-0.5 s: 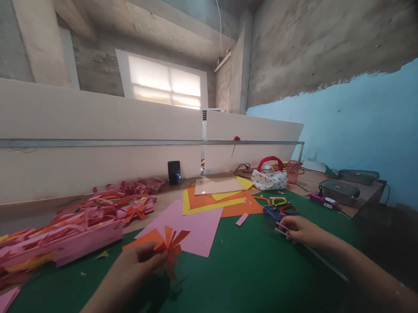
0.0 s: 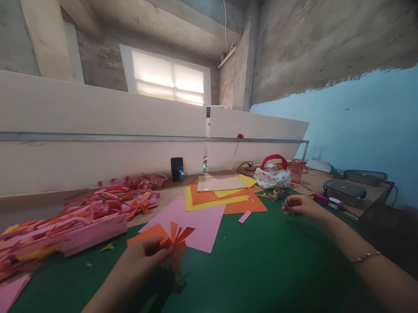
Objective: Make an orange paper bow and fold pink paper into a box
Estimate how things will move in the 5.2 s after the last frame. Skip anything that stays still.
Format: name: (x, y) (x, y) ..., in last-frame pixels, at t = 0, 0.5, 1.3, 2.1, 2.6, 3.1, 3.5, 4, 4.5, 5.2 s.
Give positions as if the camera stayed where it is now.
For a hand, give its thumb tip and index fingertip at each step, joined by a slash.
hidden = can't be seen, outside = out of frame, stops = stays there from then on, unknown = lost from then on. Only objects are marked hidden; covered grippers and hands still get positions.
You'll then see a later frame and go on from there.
orange paper bow: (175, 243) (170, 241) (175, 243) (177, 247) (177, 247) (178, 246) (178, 246) (179, 239) (179, 238) (180, 233)
small pink-handled scissors: (285, 206) (193, 213) (198, 236) (191, 245) (191, 246) (191, 245) (191, 245) (191, 244) stops
left hand: (178, 244)/(175, 256) (169, 243)/(169, 250) (174, 247)/(173, 255) (177, 247)/(180, 261) (183, 242)/(180, 261) (184, 243)/(182, 260) (182, 243)/(177, 256) (184, 236)/(181, 250) (185, 237)/(184, 247) (183, 231)/(185, 246)
right hand: (287, 212)/(284, 208) (197, 227)/(190, 222) (199, 239)/(215, 247) (195, 249)/(207, 256) (197, 251)/(205, 259) (196, 250)/(198, 263) (194, 249)/(206, 259) (191, 243)/(202, 257) (190, 243)/(205, 254) (191, 243)/(198, 254)

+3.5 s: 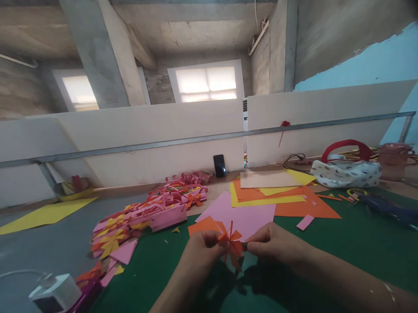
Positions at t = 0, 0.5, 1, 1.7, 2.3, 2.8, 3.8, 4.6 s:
orange paper bow: (231, 242) (231, 236) (232, 235) (232, 230) (233, 231) (229, 232) (222, 233) (234, 241)
small pink-handled scissors: (244, 244) (245, 243) (245, 244) (245, 241) (245, 241) (263, 209) (270, 269) (261, 243)
left hand: (235, 240)/(231, 252) (237, 235)/(235, 247) (239, 235)/(238, 245) (236, 230)/(239, 245) (235, 231)/(235, 240) unknown
right hand: (248, 250)/(263, 265) (244, 243)/(258, 260) (244, 242)/(262, 258) (245, 243)/(253, 256) (244, 237)/(251, 255) (255, 233)/(247, 215) (285, 275)/(270, 277) (243, 244)/(249, 259)

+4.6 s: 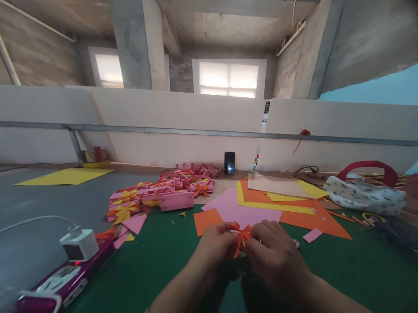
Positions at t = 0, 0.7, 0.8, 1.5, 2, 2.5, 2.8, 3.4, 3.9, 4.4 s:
orange paper bow: (241, 236) (249, 246) (251, 247) (251, 249) (252, 247) (253, 248) (255, 247) (253, 243) (255, 251) (252, 251)
left hand: (241, 240)/(242, 229) (250, 242)/(254, 240) (250, 244)/(254, 240) (254, 248)/(249, 237) (253, 243)/(252, 239) (258, 241)/(251, 241) (260, 242)/(249, 242) (257, 238)/(247, 233) (258, 244)/(252, 239) (253, 244)/(250, 238)
right hand: (252, 240)/(255, 255) (255, 235)/(256, 244) (255, 236)/(257, 244) (257, 239)/(259, 246) (257, 238)/(258, 243) (258, 244)/(256, 245) (255, 243)/(254, 246) (259, 231)/(257, 236) (259, 246)/(259, 252) (254, 240)/(258, 253)

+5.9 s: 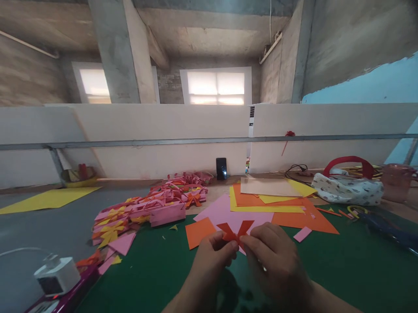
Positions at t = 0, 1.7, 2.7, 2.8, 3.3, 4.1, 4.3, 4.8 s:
orange paper bow: (235, 234) (244, 248) (252, 259) (252, 259) (255, 262) (248, 270) (247, 266) (239, 243)
left hand: (242, 244)/(239, 246) (250, 252)/(244, 249) (243, 264)/(251, 263) (243, 263)/(250, 261) (244, 267)/(253, 262) (240, 261)/(251, 275) (236, 261)/(247, 274) (235, 229)/(238, 246)
right hand: (250, 241)/(241, 241) (254, 249)/(253, 256) (254, 259)/(251, 262) (255, 259)/(250, 262) (252, 262)/(251, 262) (253, 262)/(253, 259) (256, 263)/(253, 261) (254, 247)/(252, 252)

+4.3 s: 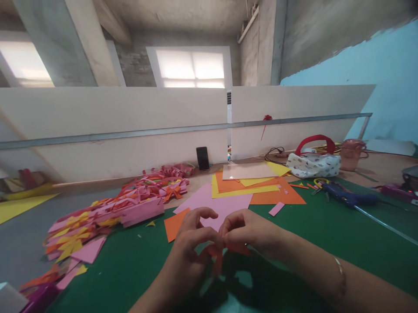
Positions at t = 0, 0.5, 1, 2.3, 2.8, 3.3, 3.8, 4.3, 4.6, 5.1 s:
orange paper bow: (220, 250) (213, 230) stops
left hand: (210, 247)/(220, 257) (209, 217)/(213, 232) (222, 227)/(219, 241) (221, 231)/(220, 230) (221, 232)/(223, 229) (219, 232)/(220, 237) (222, 235)/(222, 238) (222, 234)/(222, 236) (218, 233)/(220, 236) (220, 236)/(220, 237)
right hand: (228, 245)/(225, 244) (228, 231)/(225, 236) (226, 233)/(222, 236) (222, 233)/(224, 236) (226, 234)/(226, 238) (222, 232)/(220, 237) (224, 233)/(222, 235) (224, 235)/(216, 222) (224, 235)/(217, 233) (224, 233)/(220, 233)

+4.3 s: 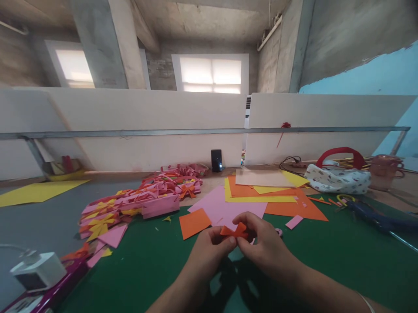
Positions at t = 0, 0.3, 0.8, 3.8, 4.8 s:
blue hot glue gun: (372, 216) (372, 216) (372, 216) (285, 247) (275, 249)
left hand: (241, 239)/(241, 241) (237, 237)/(238, 240) (240, 241)/(238, 241) (233, 242)/(236, 245) (232, 243)/(233, 248)
right hand: (242, 241)/(234, 226) (243, 240)/(236, 237) (243, 238)/(240, 238) (284, 273)/(283, 276) (270, 272)/(263, 268)

